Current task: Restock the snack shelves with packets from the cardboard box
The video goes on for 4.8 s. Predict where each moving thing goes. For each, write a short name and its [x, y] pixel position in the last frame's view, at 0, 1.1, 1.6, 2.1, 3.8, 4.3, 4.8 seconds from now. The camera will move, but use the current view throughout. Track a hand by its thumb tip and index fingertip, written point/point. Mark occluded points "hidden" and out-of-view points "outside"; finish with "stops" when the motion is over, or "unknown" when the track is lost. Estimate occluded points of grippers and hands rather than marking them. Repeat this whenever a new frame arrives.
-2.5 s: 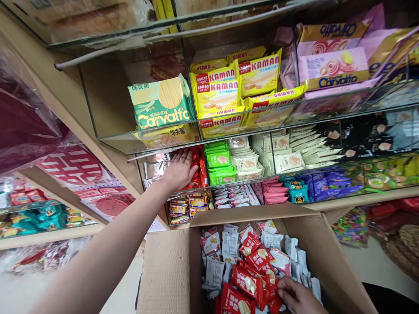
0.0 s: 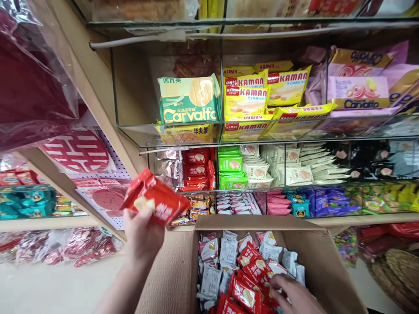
bunch of red snack packets: [156, 199] [175, 269] [165, 256] [176, 259] [176, 265] [176, 267] [184, 274]
red biscuit packet: hidden [206, 171] [182, 237] hidden hidden hidden hidden
red biscuit packet: hidden hidden hidden hidden [210, 179] [212, 192] [207, 247]
left hand: [153, 201]/[145, 181] [165, 259]/[181, 251] [151, 248]/[165, 235] [156, 256]/[169, 240] [162, 258]/[174, 252] [160, 261]/[180, 252] [167, 261]/[192, 252]

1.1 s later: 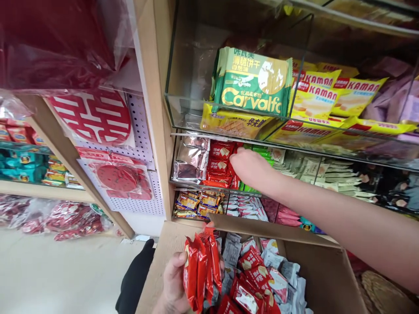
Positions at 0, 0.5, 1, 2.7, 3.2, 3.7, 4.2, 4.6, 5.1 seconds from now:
bunch of red snack packets: [202, 269] [194, 253] [198, 257] [205, 265] [207, 268] [214, 277] [217, 283] [219, 289] [224, 288]
red biscuit packet: [236, 166] [215, 234] hidden hidden hidden hidden hidden hidden hidden
red biscuit packet: hidden hidden hidden [238, 175] [255, 190] [237, 249] [238, 251] [239, 254] [244, 255]
left hand: [188, 255]/[208, 250] [175, 241]/[194, 229] [174, 249]/[190, 233] [185, 253]/[203, 250] [185, 258]/[209, 251] [191, 258]/[220, 252] unknown
right hand: [242, 163]/[238, 167] [230, 261]/[227, 271] [219, 178]/[218, 178] [247, 174]/[250, 180] [272, 192]/[258, 195] [242, 181]/[239, 184] [231, 166]/[230, 169] [240, 164]/[238, 167] [232, 167]/[234, 169]

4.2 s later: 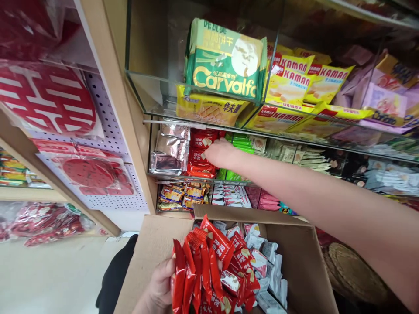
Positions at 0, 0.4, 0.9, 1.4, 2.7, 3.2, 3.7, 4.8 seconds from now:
bunch of red snack packets: [190, 271] [192, 276] [196, 275] [200, 271] [197, 274] [193, 268] [193, 270] [192, 276]
red biscuit packet: [214, 239] [213, 241] [219, 242] [221, 240] [219, 240] [218, 218] [224, 203] [215, 155]

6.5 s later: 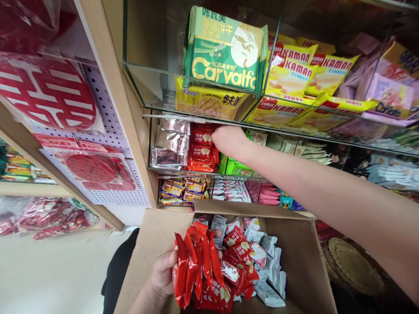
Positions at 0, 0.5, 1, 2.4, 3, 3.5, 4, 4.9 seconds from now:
bunch of red snack packets: [197, 263] [193, 254] [190, 250] [194, 256] [195, 257] stops
red biscuit packet: hidden hidden [222, 235] [194, 144] [195, 143] [194, 141] hidden hidden
left hand: [179, 255]/[192, 255] [173, 245]/[192, 240] [174, 240]/[191, 231] [179, 251]/[200, 245] [180, 255]/[197, 253] [182, 255]/[203, 251] [181, 255]/[211, 238] [183, 257]/[212, 241]
right hand: [218, 139]/[216, 142] [214, 149]/[213, 150] [220, 225]/[218, 219] [200, 150]/[194, 142] [200, 154]/[193, 139] [200, 147]/[195, 144] [185, 125]/[185, 122] [179, 139]/[180, 128]

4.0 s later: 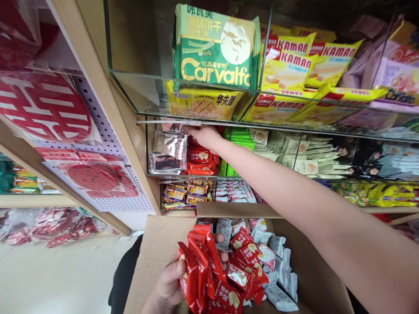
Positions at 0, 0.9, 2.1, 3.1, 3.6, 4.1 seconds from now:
bunch of red snack packets: [200, 268] [200, 268] [206, 275] [197, 276] [198, 277] [201, 274]
red biscuit packet: hidden hidden [230, 221] [211, 129] [203, 128] hidden
left hand: [184, 266]/[214, 245] [185, 267]/[215, 249] [199, 257]/[211, 226] [197, 276]/[201, 227] [200, 281]/[204, 234] [202, 285]/[207, 236]
right hand: [182, 128]/[182, 125] [176, 143]/[177, 131] [233, 222]/[238, 214] [208, 124]/[212, 124] [203, 128]/[198, 131] [191, 118]/[188, 120]

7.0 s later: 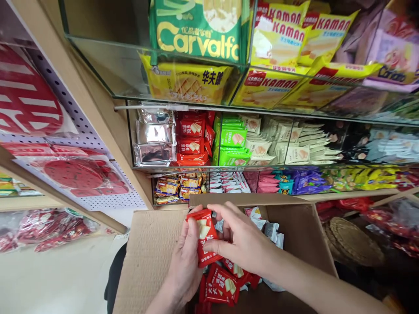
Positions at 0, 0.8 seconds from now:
bunch of red snack packets: [204, 236] [174, 209]
red biscuit packet: [206, 238] [201, 205]
left hand: [194, 221]/[197, 207] [189, 209]/[172, 184]
right hand: [209, 246]/[207, 213] [205, 201]/[209, 195]

